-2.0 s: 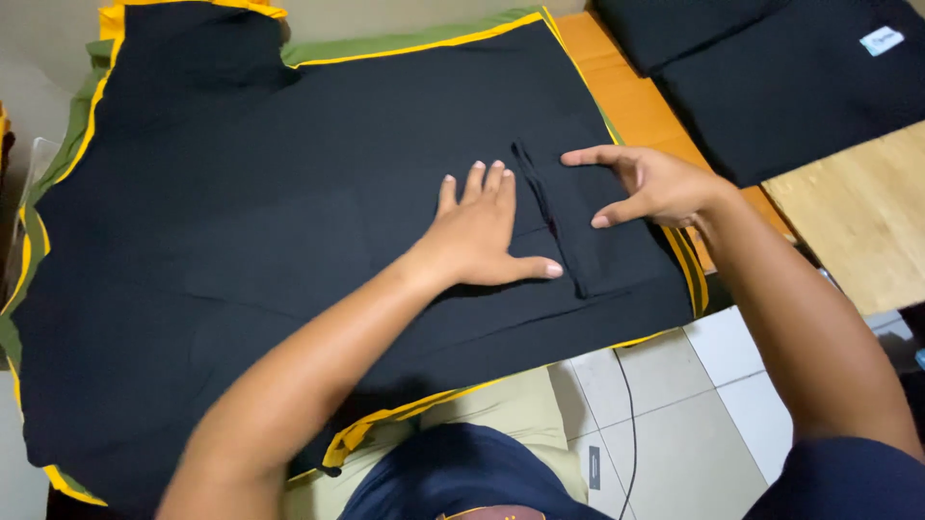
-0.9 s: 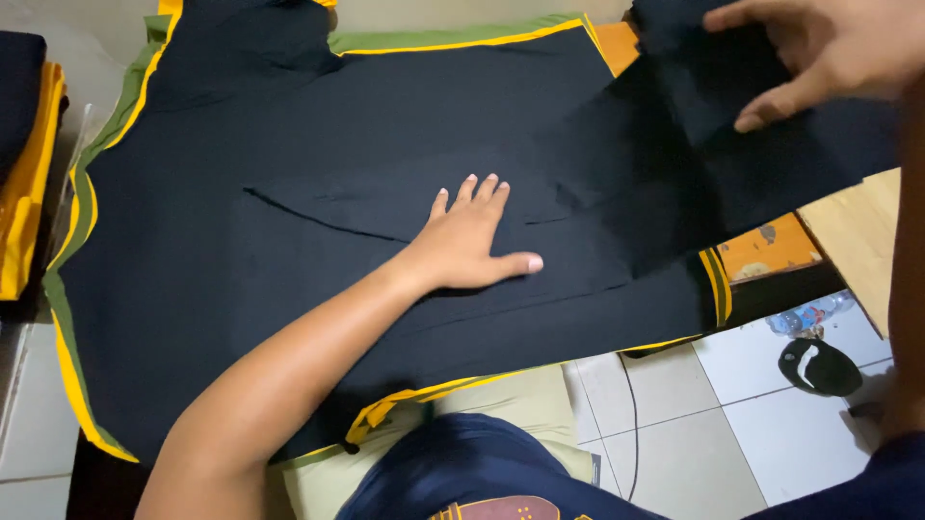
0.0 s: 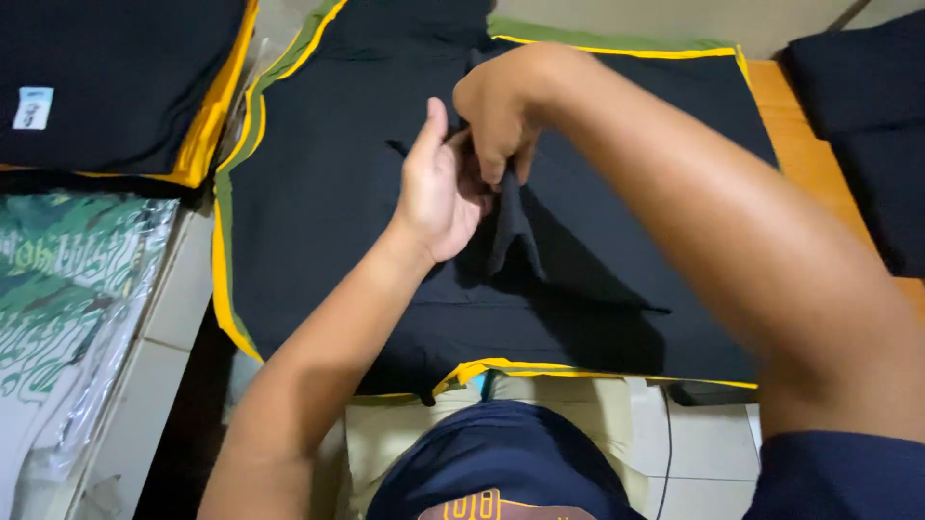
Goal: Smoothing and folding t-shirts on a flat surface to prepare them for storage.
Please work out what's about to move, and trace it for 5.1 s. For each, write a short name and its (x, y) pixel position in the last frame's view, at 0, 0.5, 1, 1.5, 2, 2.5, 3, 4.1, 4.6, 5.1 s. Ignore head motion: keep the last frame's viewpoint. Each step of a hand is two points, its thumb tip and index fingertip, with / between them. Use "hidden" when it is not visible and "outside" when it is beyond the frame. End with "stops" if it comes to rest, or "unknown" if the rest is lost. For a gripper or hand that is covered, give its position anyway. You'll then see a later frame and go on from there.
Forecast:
black t-shirt with white and blue neck label: (542, 238) (479, 226) (454, 206) (442, 203) (419, 200) (416, 204) (416, 204) (473, 212) stops
left hand: (428, 105)/(510, 118) (380, 162)/(440, 159) (416, 244)/(425, 174) (404, 250)/(423, 222) (350, 255)/(355, 250) (337, 260)/(328, 258) (337, 257)/(319, 246) (421, 183)/(383, 139) (439, 197)/(403, 153) (442, 230)/(407, 166)
right hand: (503, 179)/(506, 167) (408, 177)/(416, 166) (431, 130)/(396, 127) (413, 124)/(413, 120) (354, 131)/(360, 131) (344, 143)/(350, 131) (340, 135)/(353, 121) (530, 123)/(544, 136) (546, 163)/(550, 131) (558, 246)/(558, 153)

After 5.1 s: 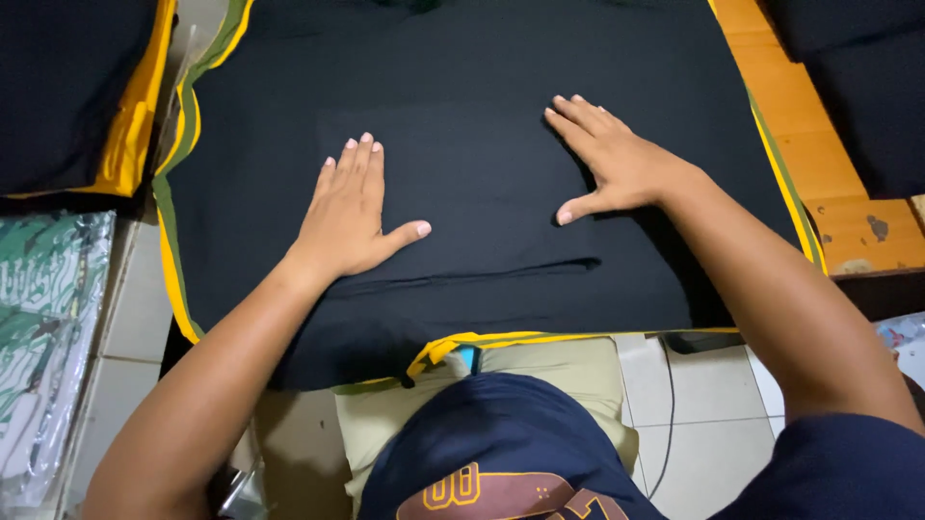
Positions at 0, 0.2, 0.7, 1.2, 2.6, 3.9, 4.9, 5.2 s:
left hand: (425, 223)/(377, 153) (444, 233)/(403, 162) (485, 248)/(456, 178) (579, 188)/(593, 131) (484, 199)/(444, 136) (449, 249)/(421, 163) (301, 290)/(351, 230) (363, 306)/(363, 219)
right hand: (556, 226)/(547, 116) (572, 267)/(561, 178) (607, 270)/(597, 269) (589, 249)/(582, 237) (601, 219)/(596, 192) (479, 270)/(477, 153) (600, 263)/(553, 221) (584, 246)/(548, 220)

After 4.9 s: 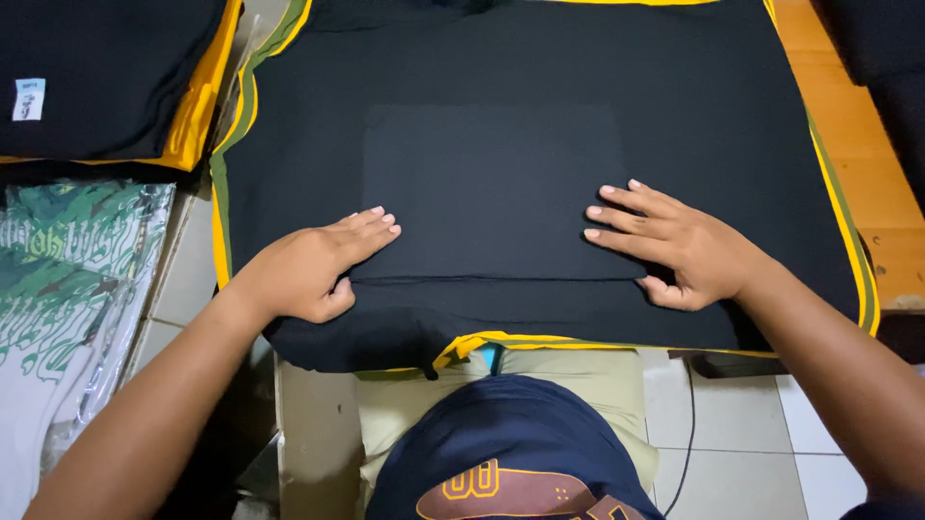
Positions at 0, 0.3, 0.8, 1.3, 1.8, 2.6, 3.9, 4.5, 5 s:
black t-shirt with white and blue neck label: (491, 191) (491, 191) (507, 180) (504, 174) (539, 113) (536, 153) (532, 144) stops
left hand: (342, 282)/(393, 228) (398, 302)/(405, 219) (444, 270)/(415, 223) (398, 221)/(402, 199) outside (421, 75)/(416, 81) (549, 173)/(514, 95) (544, 188)/(502, 111) (541, 187)/(507, 112)
right hand: (636, 278)/(591, 233) (622, 259)/(587, 231) (627, 218)/(615, 206) (640, 201)/(630, 194) outside (639, 91)/(642, 56) (550, 130)/(545, 90) (564, 104)/(565, 77) (581, 152)/(596, 150)

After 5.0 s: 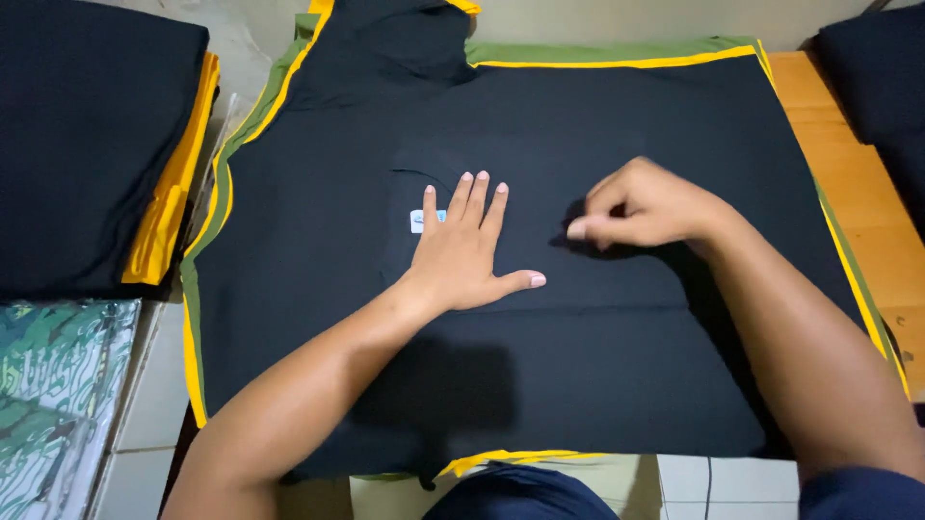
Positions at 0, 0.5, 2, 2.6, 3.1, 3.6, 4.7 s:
left hand: (539, 273)/(499, 191) (465, 184)/(424, 138) (573, 336)/(594, 259) (630, 355)/(674, 306) (635, 339)/(666, 270) (620, 310)/(646, 283) (479, 185)/(445, 143)
right hand: (579, 239)/(594, 235) (562, 202)/(557, 159) (607, 127)/(596, 90) (593, 142)/(576, 123) (630, 127)/(618, 111) (647, 118)/(639, 96) (570, 262)/(571, 161)

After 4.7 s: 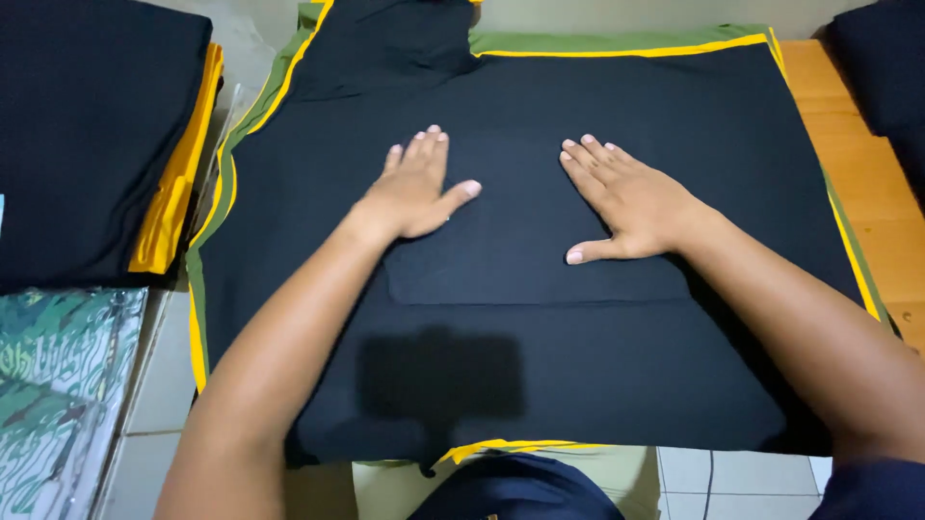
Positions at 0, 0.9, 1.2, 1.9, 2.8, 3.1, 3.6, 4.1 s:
left hand: (474, 183)/(439, 142) (460, 277)/(435, 166) (554, 192)/(581, 152) (650, 223)/(669, 177) (578, 187)/(602, 147) (577, 202)/(565, 143) (564, 290)/(530, 182) (594, 337)/(572, 234)
right hand: (566, 261)/(567, 158) (626, 284)/(615, 167) (564, 315)/(521, 259) (581, 361)/(532, 329) (644, 325)/(612, 314) (675, 290)/(676, 297) (637, 284)/(632, 164) (635, 209)/(677, 172)

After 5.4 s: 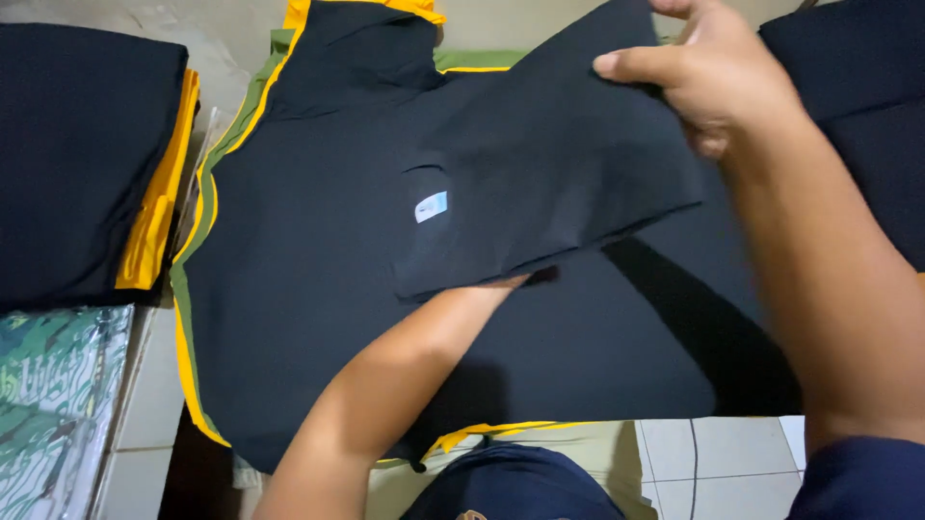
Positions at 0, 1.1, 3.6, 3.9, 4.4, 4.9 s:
black t-shirt with white and blue neck label: (549, 166) (506, 211) outside outside stops
left hand: (535, 203)/(569, 191) (375, 172)/(412, 181) outside outside (101, 217)/outside (69, 209)/outside
right hand: (612, 64)/(654, 5) (603, 163)/(604, 135) outside/(11, 8) outside outside (178, 54)/(171, 14)

